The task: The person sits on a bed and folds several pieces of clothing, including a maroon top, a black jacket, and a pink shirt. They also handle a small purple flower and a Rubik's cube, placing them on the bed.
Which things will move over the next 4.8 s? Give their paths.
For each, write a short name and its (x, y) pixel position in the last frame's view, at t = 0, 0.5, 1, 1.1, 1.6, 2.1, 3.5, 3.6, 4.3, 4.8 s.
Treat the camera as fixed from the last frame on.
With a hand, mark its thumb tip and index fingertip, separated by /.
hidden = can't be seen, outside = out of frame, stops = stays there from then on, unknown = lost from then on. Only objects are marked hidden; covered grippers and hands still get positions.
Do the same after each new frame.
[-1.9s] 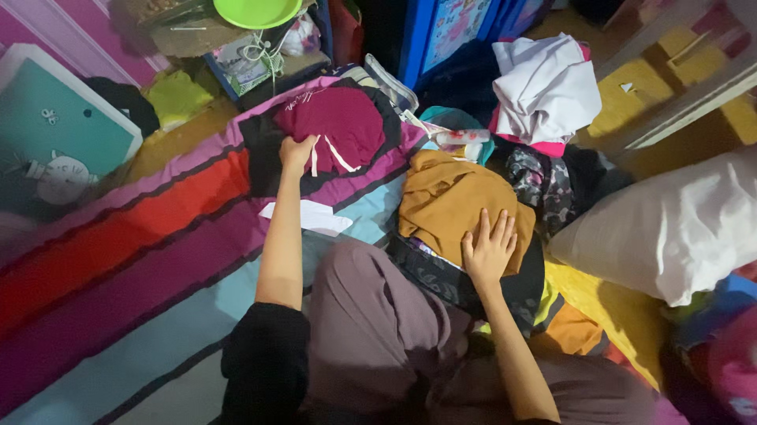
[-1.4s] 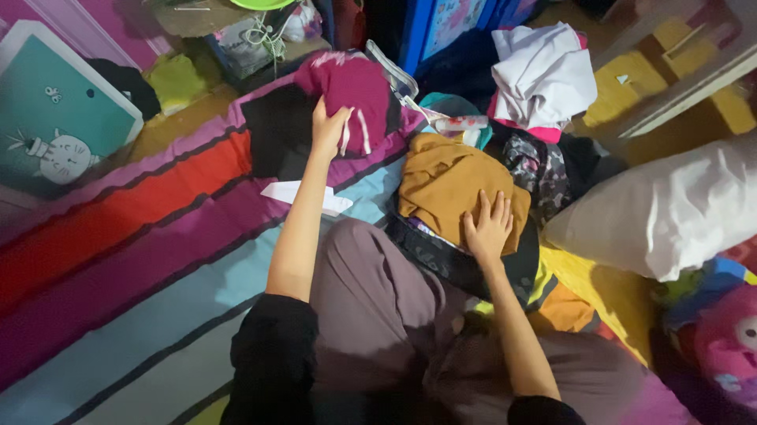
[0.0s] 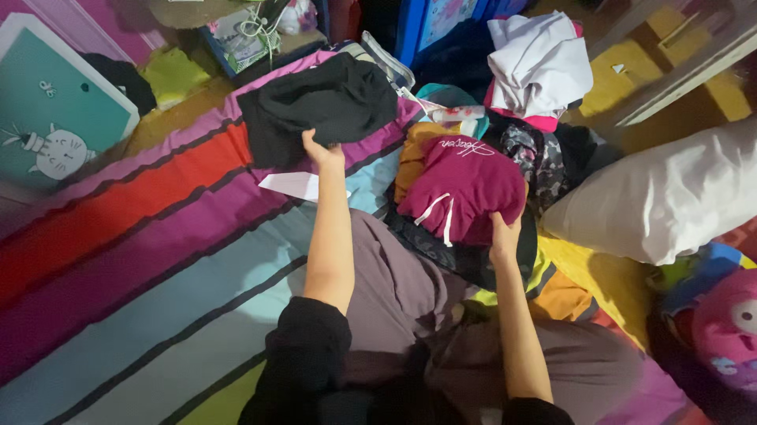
maroon hoodie with white drawstrings: (465, 185) (503, 162) stops
black garment: (317, 109) (317, 104) (417, 137) (431, 140) (475, 203) (488, 202) (467, 208) stops
white and black sock: hidden hidden hidden hidden (416, 123) (416, 123) (368, 122) (348, 135) (378, 136) (493, 194)
white and black sock: hidden hidden (348, 165) (348, 165) (348, 165) (348, 165) (348, 165) (348, 165) (353, 112) (454, 164)
left hand: (309, 124)/(314, 116) (314, 117)/(316, 106) (397, 156)/(409, 144) (417, 168)/(427, 159) (446, 211)/(439, 213) (452, 204)/(451, 181) (345, 116)/(342, 118) (317, 122)/(319, 125) (354, 130)/(354, 122) (455, 180)/(450, 161)
right hand: (494, 213)/(511, 194) (489, 214)/(502, 203) (480, 161)/(447, 144) (548, 170)/(497, 136) (561, 217)/(543, 205) (542, 228)/(550, 202) (430, 220)/(441, 191) (431, 219)/(442, 190) (429, 227)/(442, 193) (561, 223)/(564, 214)

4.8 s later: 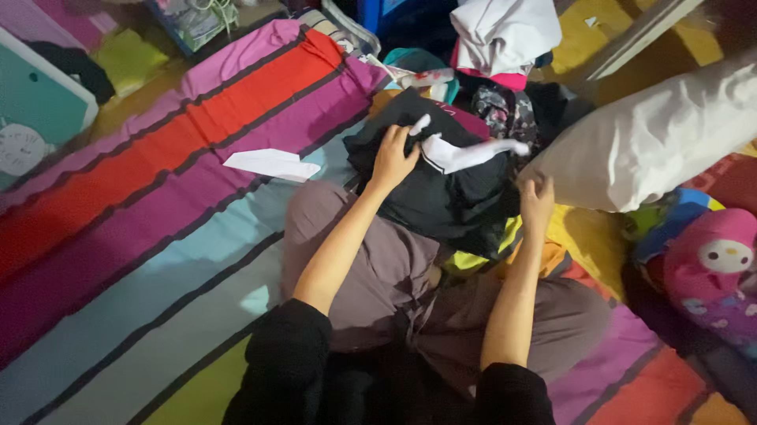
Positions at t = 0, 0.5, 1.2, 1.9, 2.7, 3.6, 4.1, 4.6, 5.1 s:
maroon hoodie with white drawstrings: (466, 120) (466, 120) (469, 115) outside outside outside outside hidden hidden
black garment: (440, 175) (439, 174) (438, 168) outside (508, 42) stops
mustard brown garment: (384, 103) (384, 103) (385, 98) outside hidden hidden hidden hidden hidden
white and black sock: (461, 155) (457, 153) (448, 163) (552, 29) (519, 29) (523, 10) stops
white and black sock: (418, 126) (413, 122) (414, 123) outside outside outside stops
left hand: (421, 143)/(414, 123) (412, 144)/(361, 128) (411, 143)/(390, 123) outside (480, 18)/(441, 21) (506, 37)/(507, 7) (449, 90)/(443, 53) (234, 126)/(220, 118) (249, 157)/(249, 153)
right hand: (530, 179)/(533, 170) (512, 186)/(506, 204) (500, 186)/(494, 180) (600, 29)/(601, 19) (561, 52)/(592, 51) (499, 66)/(517, 33) (475, 109)/(493, 70) (353, 144)/(350, 119) (307, 168)/(305, 151)

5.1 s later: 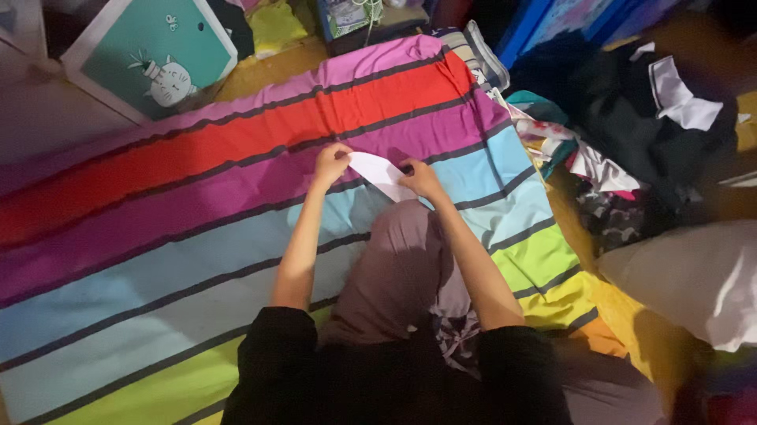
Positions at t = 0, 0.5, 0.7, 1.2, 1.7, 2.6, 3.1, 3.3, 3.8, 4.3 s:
folded white paper: (380, 174) (449, 153) (482, 158) (564, 199) (575, 201) (569, 135) (526, 140) stops
left hand: (352, 155)/(352, 151) (415, 120)/(415, 118) (458, 126)/(462, 105) (546, 204)/(560, 181) (557, 203)/(571, 184) (531, 166)/(530, 158) (531, 163)/(529, 158) (527, 174)/(532, 154) (517, 226)/(529, 202) (367, 149)/(356, 126)
right hand: (398, 181)/(402, 165) (452, 185)/(460, 158) (503, 200)/(503, 167) (569, 246)/(567, 220) (585, 244)/(576, 230) (584, 165)/(577, 163) (544, 172)/(562, 154) (561, 209)/(585, 190) (541, 262)/(558, 247) (478, 213)/(488, 192)

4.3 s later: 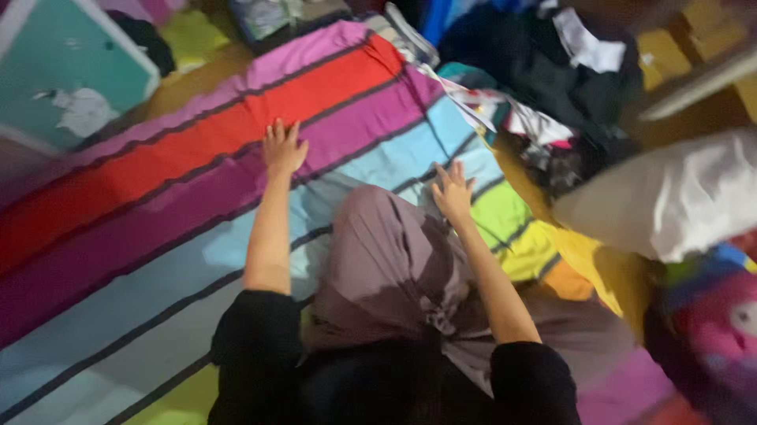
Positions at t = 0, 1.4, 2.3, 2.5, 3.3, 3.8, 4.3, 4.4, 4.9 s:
rainbow striped bed sheet: (213, 260) (213, 260) (237, 220) (232, 231) (215, 251) (214, 258) (208, 256) (206, 258) (170, 296)
left hand: (311, 142)/(295, 121) (268, 136)/(244, 113) (328, 92)/(317, 72) (335, 103)/(326, 89) (379, 139)/(377, 136) (376, 158)/(372, 149) (357, 150)/(357, 145) (349, 152)/(347, 146) (299, 158)/(291, 154)
right hand: (433, 184)/(438, 162) (388, 112)/(403, 83) (371, 70)/(380, 55) (372, 68)/(378, 68) (385, 149)/(379, 139) (423, 156)/(428, 125) (397, 182)/(387, 176) (400, 175)/(388, 169) (364, 176)/(358, 170)

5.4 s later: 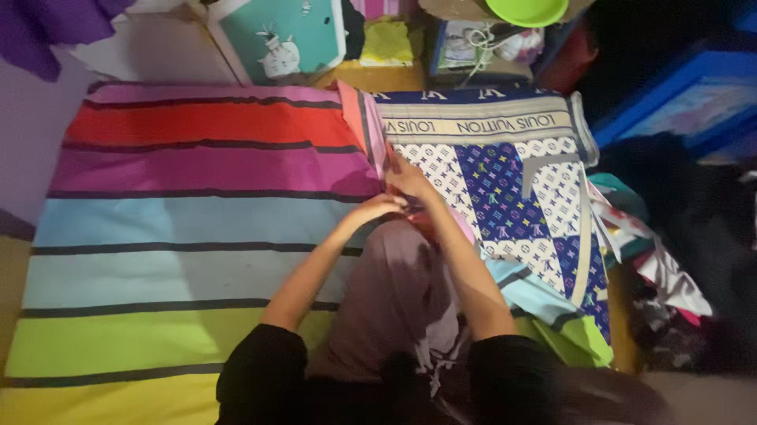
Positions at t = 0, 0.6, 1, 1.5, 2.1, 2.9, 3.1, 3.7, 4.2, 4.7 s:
rainbow striped bed sheet: (225, 242) (194, 244) (181, 260) (168, 272) (152, 288) (124, 286) (122, 291) (115, 281) (170, 223) (170, 223)
thin white stick: hidden hidden hidden hidden hidden hidden hidden (132, 136) (283, 155) (401, 148)
left hand: (402, 207)/(410, 205) (327, 126)/(304, 122) (314, 154)/(310, 157) (297, 187)/(306, 187) (268, 144)/(258, 153) (199, 150)/(185, 152) (169, 145)/(158, 149) (148, 137)/(153, 145) (255, 149)/(268, 153) (371, 167)/(394, 178)
right hand: (388, 177)/(396, 146) (344, 207)/(335, 198) (328, 178)/(332, 169) (304, 189)/(301, 176) (304, 215)/(294, 213) (313, 246)/(309, 240) (311, 246)/(309, 241) (313, 246)/(305, 243) (325, 175)/(316, 166) (405, 144)/(394, 146)

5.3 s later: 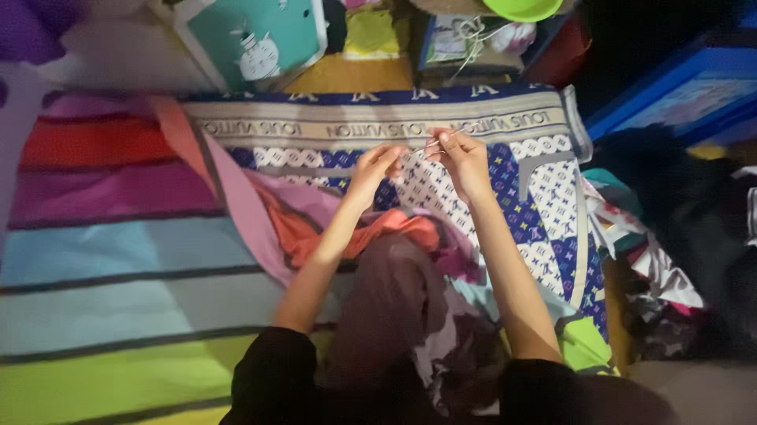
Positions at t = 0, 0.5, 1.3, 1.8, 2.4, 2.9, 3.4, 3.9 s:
thin white stick: (435, 145) (541, 32) outside outside outside outside hidden hidden
left hand: (395, 151)/(404, 152) (470, 44)/(473, 54) (411, 4)/outside (408, 3)/outside outside (367, 42)/(365, 48) (286, 141)/(262, 141) (159, 210)/(117, 200)
right hand: (446, 134)/(433, 132) (537, 34)/(531, 30) outside outside outside (398, 28)/(396, 31) (345, 46)/(337, 46) (182, 136)/(152, 88)

